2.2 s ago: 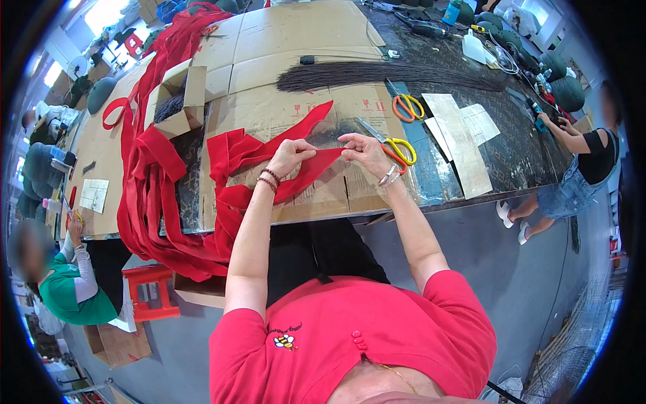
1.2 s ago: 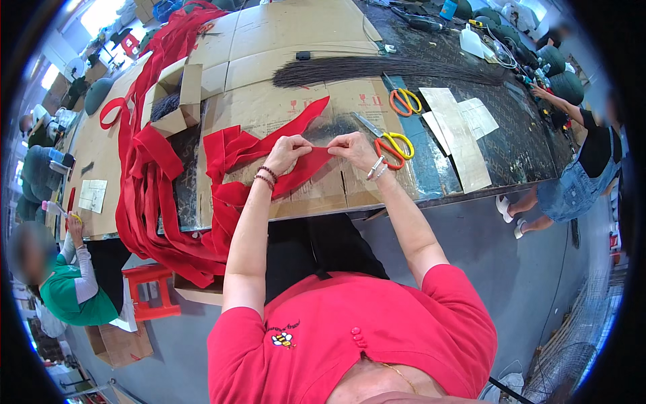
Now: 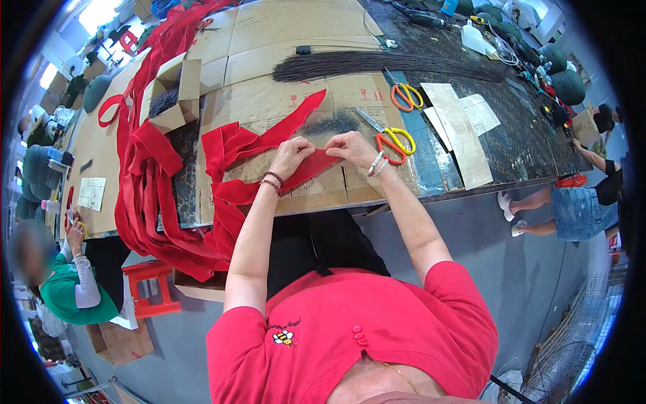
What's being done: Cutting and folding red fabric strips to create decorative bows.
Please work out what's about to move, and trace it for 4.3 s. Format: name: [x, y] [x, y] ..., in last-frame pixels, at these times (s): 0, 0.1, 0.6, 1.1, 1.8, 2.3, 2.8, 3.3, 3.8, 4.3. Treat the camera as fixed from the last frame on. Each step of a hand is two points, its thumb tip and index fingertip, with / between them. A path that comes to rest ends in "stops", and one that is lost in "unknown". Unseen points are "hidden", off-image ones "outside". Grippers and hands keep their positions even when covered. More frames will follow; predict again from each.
scissors with orange and yellow handles: [386, 134] [386, 134] [386, 134] [386, 134] [386, 134] [386, 134] [386, 134] [384, 134] [397, 139] [392, 165]
left hand: [313, 150]/[311, 148] [314, 149]/[312, 147] [326, 162]/[340, 163] [331, 163]/[329, 163] [334, 165]/[332, 163] [337, 167]/[336, 165] [335, 167]/[333, 163] [334, 168]/[332, 166] [336, 170]/[334, 168] [337, 170]/[339, 170]
right hand: [331, 149]/[330, 147] [330, 151]/[329, 149] [333, 151]/[331, 154] [337, 154]/[339, 158] [326, 154]/[328, 157] [328, 157]/[333, 157] [330, 158]/[334, 161] [395, 150]/[399, 142] [399, 158]/[396, 142] [384, 175]/[381, 164]

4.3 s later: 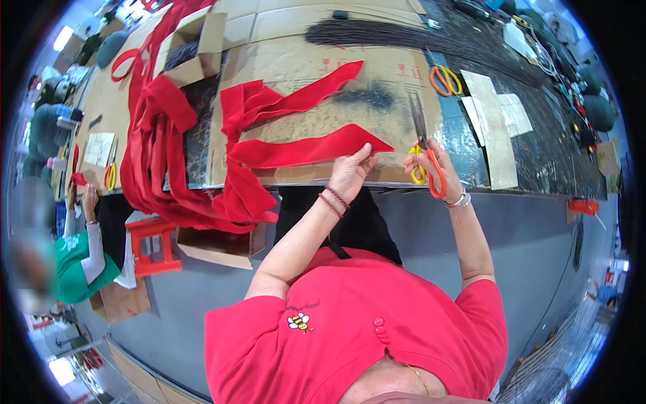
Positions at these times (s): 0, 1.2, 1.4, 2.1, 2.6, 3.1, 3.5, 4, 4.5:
red fabric ribbon bow: [235, 148] [220, 122] [195, 117] [186, 142] [291, 47] [224, 108] [225, 108] [222, 121] [225, 120]
scissors with orange and yellow handles: [424, 148] [380, 127] [363, 109] [343, 115] [430, 131] [387, 161] [367, 155] [379, 166] [387, 208]
left hand: [365, 144]/[366, 145] [220, 111]/[211, 106] [194, 112]/[187, 110] [186, 126]/[177, 123] [287, 16]/outside [234, 83]/[229, 75] [247, 127]/[252, 137] [335, 161]/[336, 164] [338, 161]/[336, 160]
right hand: [416, 158]/[413, 146] [370, 139]/[375, 125] [352, 122]/[358, 108] [331, 131]/[335, 114] [415, 139]/[419, 123] [373, 171]/[381, 155] [353, 165]/[360, 152] [370, 176]/[370, 164] [392, 217]/[376, 214]

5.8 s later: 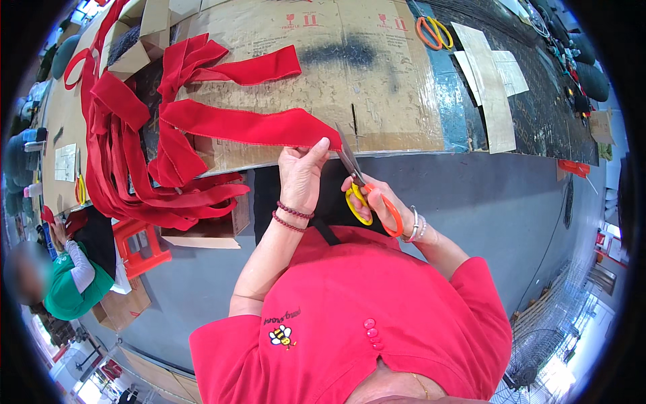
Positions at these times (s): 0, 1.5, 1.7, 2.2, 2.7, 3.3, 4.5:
scissors with orange and yellow handles: [360, 183] [357, 179] [358, 178] [355, 175] [352, 174] [349, 172] [381, 145]
left hand: [322, 139]/[314, 134] [327, 149]/[319, 137] [327, 147]/[320, 140] [330, 154]/[321, 140] [330, 154]/[320, 144] [333, 159]/[329, 144] [263, 122]/[269, 126]
right hand: [375, 191]/[347, 191] [362, 180]/[346, 190] [361, 181]/[348, 191] [360, 178]/[342, 184] [356, 179]/[342, 186] [351, 173]/[341, 184] [385, 145]/[363, 154]

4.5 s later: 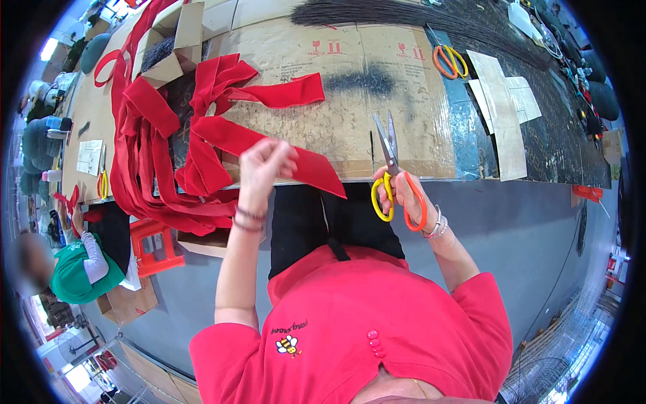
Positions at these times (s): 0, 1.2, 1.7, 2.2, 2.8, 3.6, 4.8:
red fabric ribbon bow: [200, 122] [203, 120] [202, 121] [206, 107] [219, 114] stops
scissors with orange and yellow handles: [395, 172] [367, 73] [347, 65] [348, 84] [291, 71] [303, 133] [309, 131]
left hand: [287, 144]/[292, 149] [276, 103]/[291, 105] [318, 100]/[310, 81] [265, 73]/[262, 52] [219, 90]/[219, 76] [215, 78]/[234, 75] [214, 71]/[247, 69]
right hand: [398, 172]/[377, 180] [353, 92]/[353, 76] [341, 93]/[335, 76] [326, 103]/[326, 81] [267, 98]/[267, 73] [301, 147]/[292, 138] [302, 142]/[299, 141]

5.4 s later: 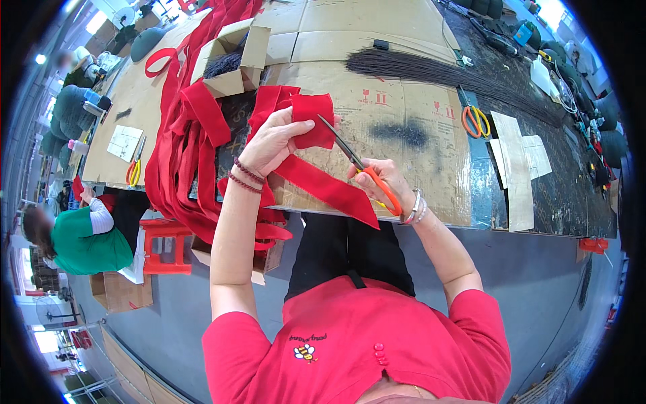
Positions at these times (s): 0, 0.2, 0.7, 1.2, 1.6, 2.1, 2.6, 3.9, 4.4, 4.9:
red fabric ribbon bow: [277, 139] [277, 140] [274, 139] [275, 142] [276, 141] [277, 140] [277, 140] [278, 141] [258, 139] [257, 140]
scissors with orange and yellow handles: [363, 169] [360, 167] [358, 168] [354, 164] [355, 165] [353, 164] [354, 162] [379, 153] [419, 143] [432, 151]
left hand: [311, 121]/[324, 107] [316, 125]/[330, 113] [321, 129]/[335, 119] [315, 120]/[316, 124] [315, 122]/[316, 125] [317, 122]/[319, 126] [323, 127]/[319, 136] [296, 102]/[307, 101] [257, 101]/[254, 95] [260, 135]/[246, 124]
right hand: [354, 176]/[354, 180] [351, 178]/[351, 177] [347, 177]/[350, 179] [347, 173]/[347, 174] [346, 172]/[345, 174] [345, 170]/[344, 175] [348, 169]/[345, 171] [379, 154]/[365, 159] [407, 154]/[421, 136] [428, 165]/[442, 145]

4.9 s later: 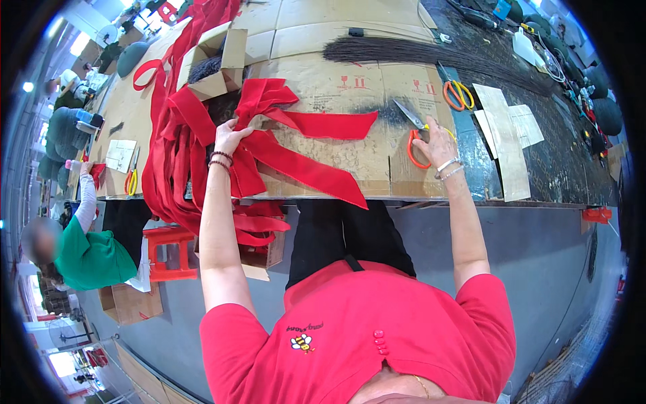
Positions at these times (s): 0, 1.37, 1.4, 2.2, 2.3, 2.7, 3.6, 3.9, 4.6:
red fabric ribbon bow: [249, 133] [276, 91] [274, 97] [233, 89] [249, 94] [255, 113] [285, 117] [286, 117] [301, 105]
scissors with orange and yellow handles: [421, 129] [429, 161] stops
left hand: [252, 128]/[239, 119] [283, 63]/[290, 63] [287, 67]/[290, 66] [212, 76]/[220, 68] [228, 80]/[232, 68] [218, 98]/[223, 83] [259, 91]/[264, 81] [267, 90]/[274, 80] [293, 107]/[294, 95]
right hand: [418, 143]/[430, 121] [355, 43]/[362, 25] [351, 27]/[361, 2] [337, 108]/[320, 86] [319, 75]/[305, 61] [289, 42]/[286, 45] [337, 32]/[333, 18] [345, 23]/[342, 2] outside

